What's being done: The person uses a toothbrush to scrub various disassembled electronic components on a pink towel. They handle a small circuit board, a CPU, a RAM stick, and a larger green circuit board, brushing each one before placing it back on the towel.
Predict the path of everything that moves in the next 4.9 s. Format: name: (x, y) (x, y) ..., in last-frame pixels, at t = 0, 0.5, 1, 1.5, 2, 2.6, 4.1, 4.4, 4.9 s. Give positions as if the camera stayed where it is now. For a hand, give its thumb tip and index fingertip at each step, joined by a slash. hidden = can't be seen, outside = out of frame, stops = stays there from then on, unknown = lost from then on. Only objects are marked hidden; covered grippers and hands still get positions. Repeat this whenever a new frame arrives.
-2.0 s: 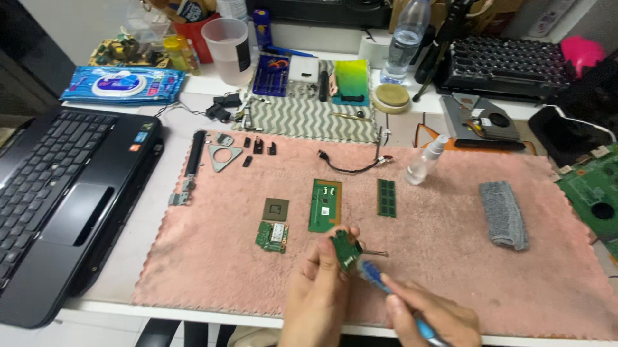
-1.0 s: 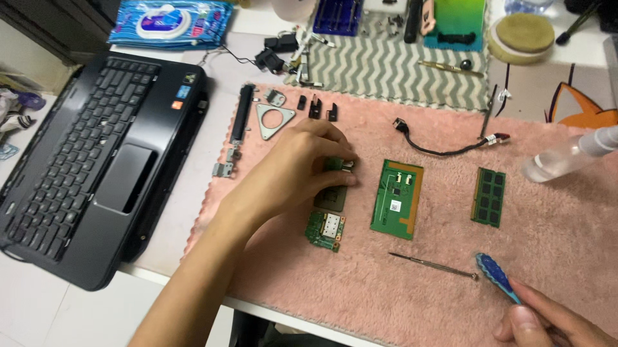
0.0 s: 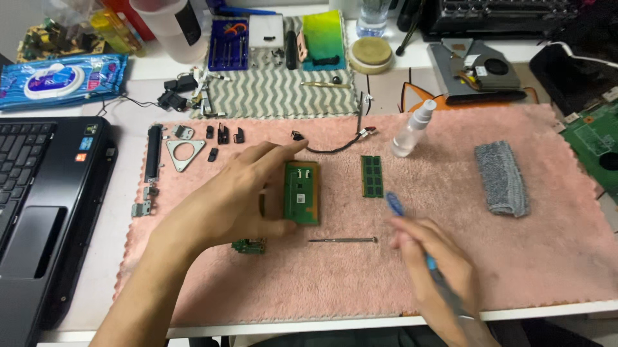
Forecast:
blue and gray toothbrush: (433, 267) (436, 253) (498, 300) (453, 310) (434, 310) (411, 331) (468, 293) (455, 278) (475, 280)
larger green circuit board with orange edge: (302, 193) (278, 196) (340, 252) (341, 255) (350, 252) (358, 253) (348, 262) (349, 258) (356, 265)
thin metal screwdriver: (344, 240) (378, 236) (410, 222) stops
left hand: (288, 231)/(304, 143) (270, 257)/(246, 148) (331, 248)/(341, 213) (306, 245)/(355, 228) (318, 251)/(366, 213) (329, 252)/(375, 219) (320, 245)/(371, 226) (321, 240)/(372, 227) (324, 247)/(380, 236)
right hand: (403, 237)/(391, 213) (397, 247)/(396, 236) (450, 258)/(447, 219) (410, 277)/(409, 256) (391, 280)/(386, 271) (390, 299)/(385, 298) (410, 276)/(412, 284) (406, 258)/(410, 253) (414, 265)/(431, 275)

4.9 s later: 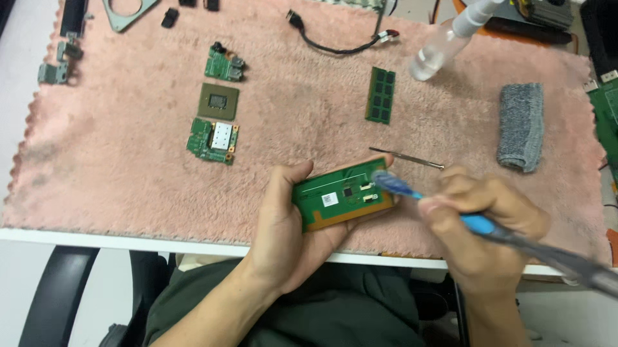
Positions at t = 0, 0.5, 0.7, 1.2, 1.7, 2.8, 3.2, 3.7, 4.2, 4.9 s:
blue and gray toothbrush: (488, 228) (503, 230) (505, 230) (486, 230) (471, 235) (492, 231) (462, 244) (427, 253) (420, 250) (411, 251)
larger green circuit board with orange edge: (343, 195) (352, 201) (353, 202) (355, 202) (351, 200) (347, 193) (345, 194) (341, 185) stops
left hand: (311, 164)/(383, 163) (315, 160)/(392, 171) (314, 160)/(394, 175) (314, 156)/(400, 176) (311, 154)/(397, 174) (320, 165)/(387, 160) (318, 163)/(381, 155) (285, 142)/(362, 137) (275, 149)/(367, 142) (298, 167)/(373, 146)
right hand: (415, 203)/(434, 217) (428, 200)/(459, 225) (424, 205)/(450, 228) (415, 205)/(435, 230) (407, 208)/(440, 236) (410, 214)/(436, 234) (385, 219)/(422, 245) (354, 231)/(380, 254) (362, 217)/(383, 244) (362, 207)/(389, 238)

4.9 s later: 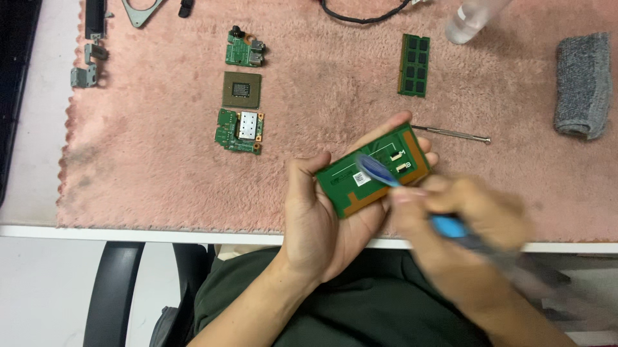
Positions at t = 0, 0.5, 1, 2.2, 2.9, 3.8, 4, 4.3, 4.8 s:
blue and gray toothbrush: (458, 234) (443, 240) (454, 234) (449, 240) (436, 241) (448, 238) (461, 228) (459, 240) (451, 247)
larger green circuit board with orange edge: (372, 171) (374, 176) (378, 177) (374, 180) (346, 165) (339, 172) (343, 176) (336, 175) (344, 167)
left hand: (328, 152)/(408, 122) (333, 157)/(410, 124) (337, 157)/(411, 123) (295, 140)/(394, 106) (270, 142)/(350, 103) (277, 134)/(350, 117) (266, 141)/(362, 122) (250, 150)/(354, 108) (270, 139)/(363, 97)
right hand: (399, 190)/(431, 221) (384, 205)/(417, 222) (382, 207)/(415, 233) (366, 214)/(394, 236) (364, 223)/(401, 243) (392, 195)/(426, 228) (410, 185)/(433, 215) (407, 191)/(436, 228) (391, 201)/(424, 231)

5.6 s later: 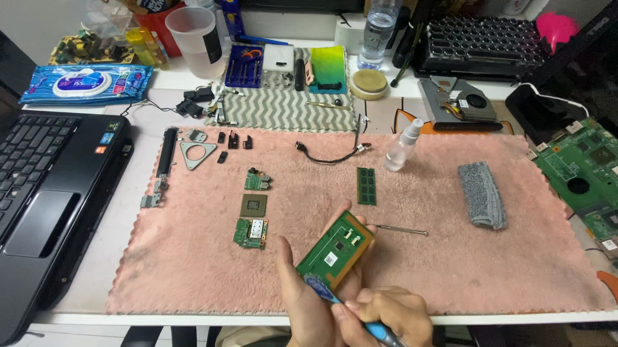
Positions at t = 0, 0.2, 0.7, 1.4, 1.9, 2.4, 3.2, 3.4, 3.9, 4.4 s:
blue and gray toothbrush: (380, 333) (408, 294) (403, 291) (413, 269) (420, 273) (415, 271) (412, 274) (409, 275) (407, 284) (385, 303)
left hand: (278, 239)/(346, 206) (291, 242)/(354, 212) (292, 244)/(353, 215) (314, 240)/(350, 212) (297, 232)/(360, 215) (297, 229)/(359, 218) (298, 230)/(359, 215) (297, 229)/(359, 217) (284, 232)/(359, 217) (277, 235)/(356, 216)
right hand: (343, 300)/(355, 312) (364, 270)/(373, 283) (359, 273)/(367, 291) (380, 242)/(381, 247) (382, 246)/(381, 243) (381, 245)/(377, 243) (376, 249)/(371, 241) (373, 252)/(367, 241) (368, 259)/(363, 253) (344, 280)/(340, 274)

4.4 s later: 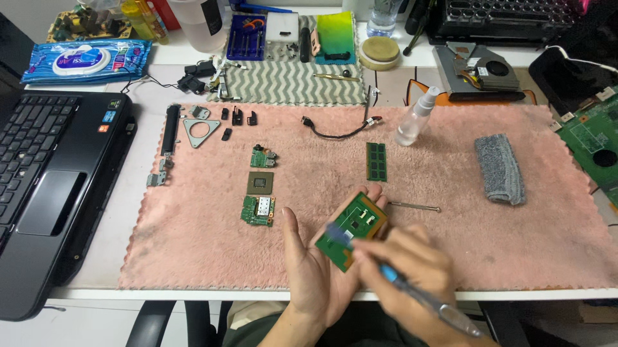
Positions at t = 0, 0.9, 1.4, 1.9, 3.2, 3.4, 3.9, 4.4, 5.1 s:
blue and gray toothbrush: (395, 278) (392, 288) (415, 260) (412, 269) (458, 262) (455, 264) (435, 274) (446, 271) (431, 273)
larger green circuit board with orange edge: (351, 231) (340, 232) (342, 235) (339, 236) (334, 237) (341, 223) (357, 244) (348, 243) (347, 241)
left hand: (283, 211)/(365, 192) (278, 215)/(349, 188) (280, 211)/(352, 188) (279, 214)/(348, 187) (338, 218)/(357, 183) (353, 221)/(342, 180) (338, 243)/(371, 196) (304, 215)/(370, 193) (287, 201)/(380, 203)
right hand: (353, 256)/(348, 249) (355, 266)/(347, 257) (380, 229)/(376, 222) (373, 242)/(367, 236) (424, 224)/(421, 215) (419, 228)/(416, 219) (400, 242)/(391, 228) (406, 239)/(399, 227) (394, 243)/(392, 232)

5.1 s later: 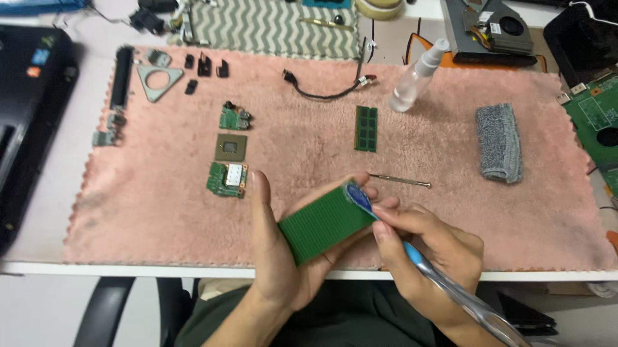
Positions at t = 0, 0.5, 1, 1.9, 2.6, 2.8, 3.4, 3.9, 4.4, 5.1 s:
blue and gray toothbrush: (418, 260) (430, 280) (411, 253) (407, 289) (392, 297) (366, 265) (367, 270) (356, 300) (375, 280) (384, 271)
larger green circuit board with orange edge: (326, 222) (324, 216) (325, 217) (326, 216) (320, 215) (327, 212) (332, 213) (320, 213) (332, 214) (334, 212)
left hand: (257, 174)/(366, 180) (263, 169)/(367, 181) (266, 167)/(365, 184) (261, 172)/(362, 177) (256, 173)/(354, 173) (254, 173)/(358, 167) (265, 175)/(359, 160) (222, 184)/(359, 159) (258, 187)/(356, 156) (248, 177)/(359, 160)
right hand: (379, 226)/(378, 213) (387, 232)/(385, 227) (377, 215)/(375, 207) (369, 242)/(366, 233) (351, 247)/(353, 253) (333, 238)/(331, 221) (330, 244)/(324, 236) (320, 264)/(315, 256) (334, 251)/(326, 237) (338, 247)/(332, 240)

